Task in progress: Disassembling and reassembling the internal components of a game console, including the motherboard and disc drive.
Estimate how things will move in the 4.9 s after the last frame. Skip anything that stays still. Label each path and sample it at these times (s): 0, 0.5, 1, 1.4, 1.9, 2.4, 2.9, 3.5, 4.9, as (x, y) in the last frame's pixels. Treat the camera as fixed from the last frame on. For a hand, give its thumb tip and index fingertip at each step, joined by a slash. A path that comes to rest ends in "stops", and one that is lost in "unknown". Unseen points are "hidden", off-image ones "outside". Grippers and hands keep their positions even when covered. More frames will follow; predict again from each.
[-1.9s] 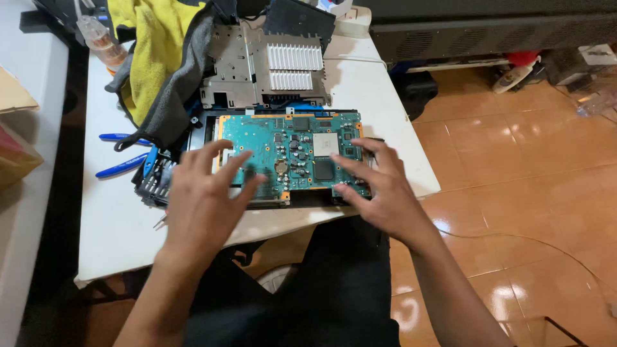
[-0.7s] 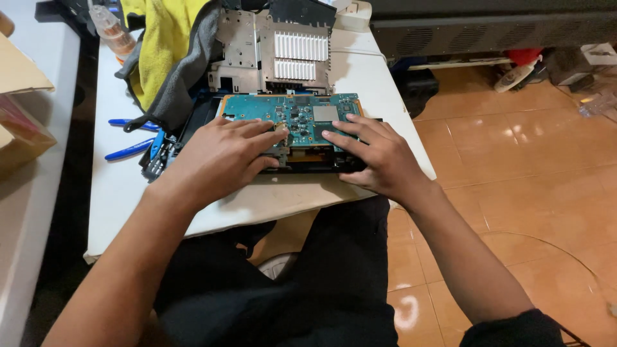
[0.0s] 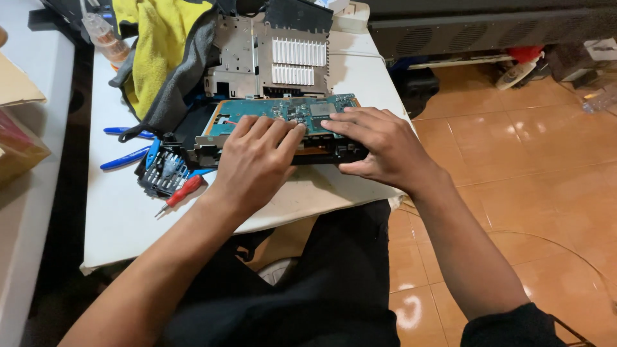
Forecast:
black console chassis with green motherboard: (278, 127) (279, 128) (282, 132) (279, 126) (280, 128) (280, 125) (282, 143) (283, 149) (281, 149)
left hand: (288, 165)/(300, 129) (286, 167)/(303, 127) (290, 168)/(311, 140) (286, 156)/(308, 127) (334, 175)/(350, 131) (339, 158)/(351, 123) (337, 186)/(347, 169) (342, 192)/(345, 187) (361, 195)/(364, 174)
right hand: (339, 162)/(324, 124) (336, 168)/(330, 117) (350, 169)/(361, 144) (354, 157)/(365, 131) (349, 166)/(368, 133) (350, 156)/(362, 126) (356, 188)/(369, 159) (355, 194)/(368, 180) (369, 183)/(374, 180)

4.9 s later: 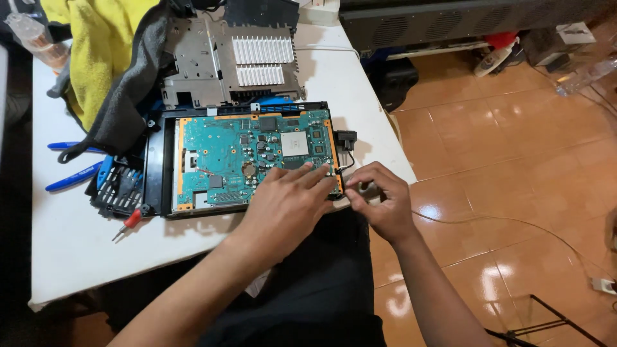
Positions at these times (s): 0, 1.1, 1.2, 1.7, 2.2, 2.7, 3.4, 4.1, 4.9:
black console chassis with green motherboard: (246, 159) (242, 147) (243, 146) (244, 146) (244, 151) (245, 157) (246, 159) (243, 163) (241, 161)
left hand: (335, 204)/(337, 181) (324, 202)/(316, 126) (324, 199)/(321, 131) (322, 184)/(328, 144) (324, 192)/(327, 147) (295, 212)/(306, 182) (222, 211)/(217, 190) (196, 218)/(195, 203) (182, 211)/(190, 207)
right hand: (343, 189)/(348, 186) (318, 121)/(312, 100) (318, 123)/(312, 99) (322, 138)/(313, 95) (323, 139)/(313, 111) (333, 210)/(332, 180) (332, 205)/(338, 191) (274, 219)/(274, 196) (266, 216)/(247, 191)

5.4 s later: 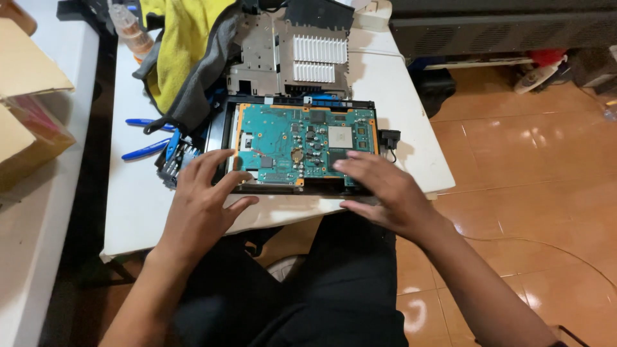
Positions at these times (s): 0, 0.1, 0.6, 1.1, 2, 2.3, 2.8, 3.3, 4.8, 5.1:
black console chassis with green motherboard: (294, 145) (294, 145) (301, 146) (301, 145) (302, 146) (300, 148) (303, 155) (300, 152) (303, 134) (306, 131)
left hand: (256, 196)/(247, 176) (249, 193)/(237, 165) (254, 181)/(243, 162) (305, 190)/(308, 169) (351, 194)/(362, 181) (353, 224)/(360, 182) (351, 210)/(355, 189) (353, 210)/(354, 190) (352, 160)/(374, 130) (353, 157)/(370, 136)
right hand: (340, 201)/(335, 168) (371, 200)/(376, 160) (372, 192)/(380, 184) (367, 200)/(379, 181) (369, 192)/(372, 177) (363, 215)/(373, 185) (381, 191)/(399, 185) (370, 206)/(357, 189) (367, 173)/(390, 140) (370, 172)/(395, 141)

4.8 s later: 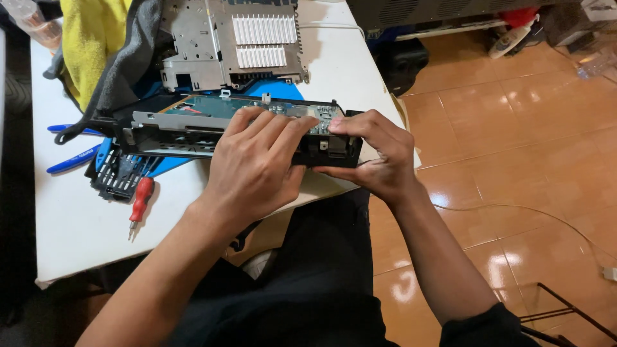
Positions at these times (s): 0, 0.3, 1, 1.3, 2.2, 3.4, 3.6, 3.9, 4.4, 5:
black console chassis with green motherboard: (236, 130) (239, 127) (242, 126) (244, 126) (261, 141) (249, 145) (245, 147) (241, 151) (239, 155) (215, 164)
left hand: (294, 154)/(312, 119) (295, 151)/(310, 126) (308, 157)/(331, 123) (346, 169)/(345, 126) (351, 173)/(354, 155) (232, 165)/(231, 148) (232, 168)/(230, 150) (230, 167)/(229, 149) (231, 167)/(229, 150) (229, 172)/(230, 155)
right hand: (314, 167)/(334, 128) (316, 166)/(339, 129) (333, 175)/(357, 132) (338, 186)/(356, 132) (349, 177)/(363, 156) (354, 169)/(361, 154) (347, 173)/(348, 156) (352, 171)/(360, 145) (359, 169)/(365, 151) (349, 131)/(349, 128)

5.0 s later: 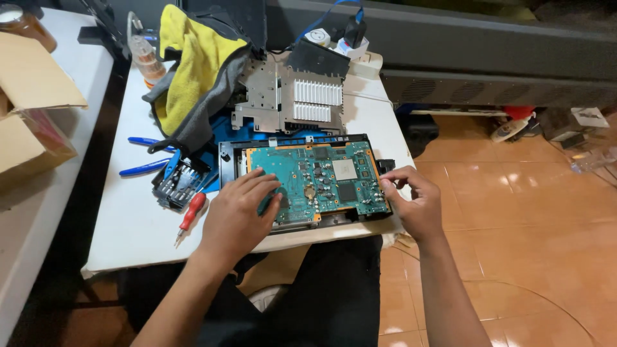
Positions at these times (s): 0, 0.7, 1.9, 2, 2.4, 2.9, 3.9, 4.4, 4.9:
metal shield plate with heatsink: (288, 97) (289, 99) (305, 162) (305, 162) (306, 179) stops
yellow and gray cloth: (198, 77) (198, 77) (198, 77) (198, 77) (198, 77) (198, 77) (198, 77) (198, 77) (204, 60)
left hand: (279, 198)/(282, 185) (236, 124)/(237, 112) (252, 180)/(255, 174) (257, 186)/(258, 179) (260, 196)/(259, 185) (276, 224)/(274, 197) (276, 214)/(276, 202) (265, 200)/(271, 189) (197, 97)/(191, 95)
right hand: (382, 182)/(382, 179) (381, 157)/(377, 152) (390, 171)/(389, 149) (382, 177)/(384, 153) (374, 194)/(378, 167) (376, 193)/(375, 169) (375, 187)/(373, 165) (323, 225)/(317, 177) (320, 222)/(316, 177)

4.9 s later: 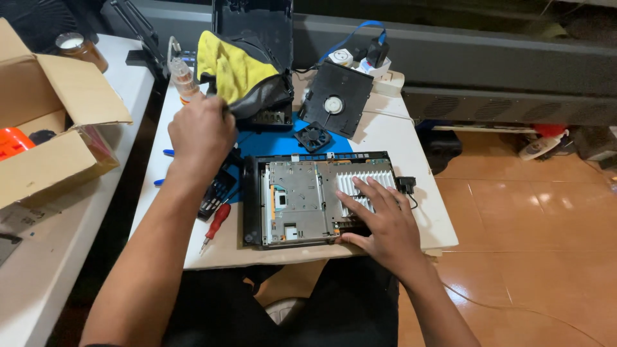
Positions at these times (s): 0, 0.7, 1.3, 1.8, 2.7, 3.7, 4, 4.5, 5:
yellow and gray cloth: (236, 82) (340, 152) (385, 97) (370, 110) stops
black optical disc drive: hidden (245, 71) (245, 71) (238, 72) (261, 77) (284, 169) (288, 179) (292, 186) (296, 186)
left hand: (229, 115)/(223, 113) (347, 178)/(341, 154) (253, 121)/(256, 116) (225, 122)/(221, 103) (239, 125)/(214, 95) (247, 196)/(237, 174) (253, 204)/(242, 181) (260, 206)/(247, 185) (263, 217)/(252, 189)
right hand: (340, 238)/(337, 193) (342, 173)/(349, 144) (336, 124)/(340, 101) (264, 90)/(289, 79) (292, 118)/(317, 76) (328, 201)/(332, 152) (334, 184)/(329, 159) (328, 192)/(330, 165) (335, 203)/(323, 195)

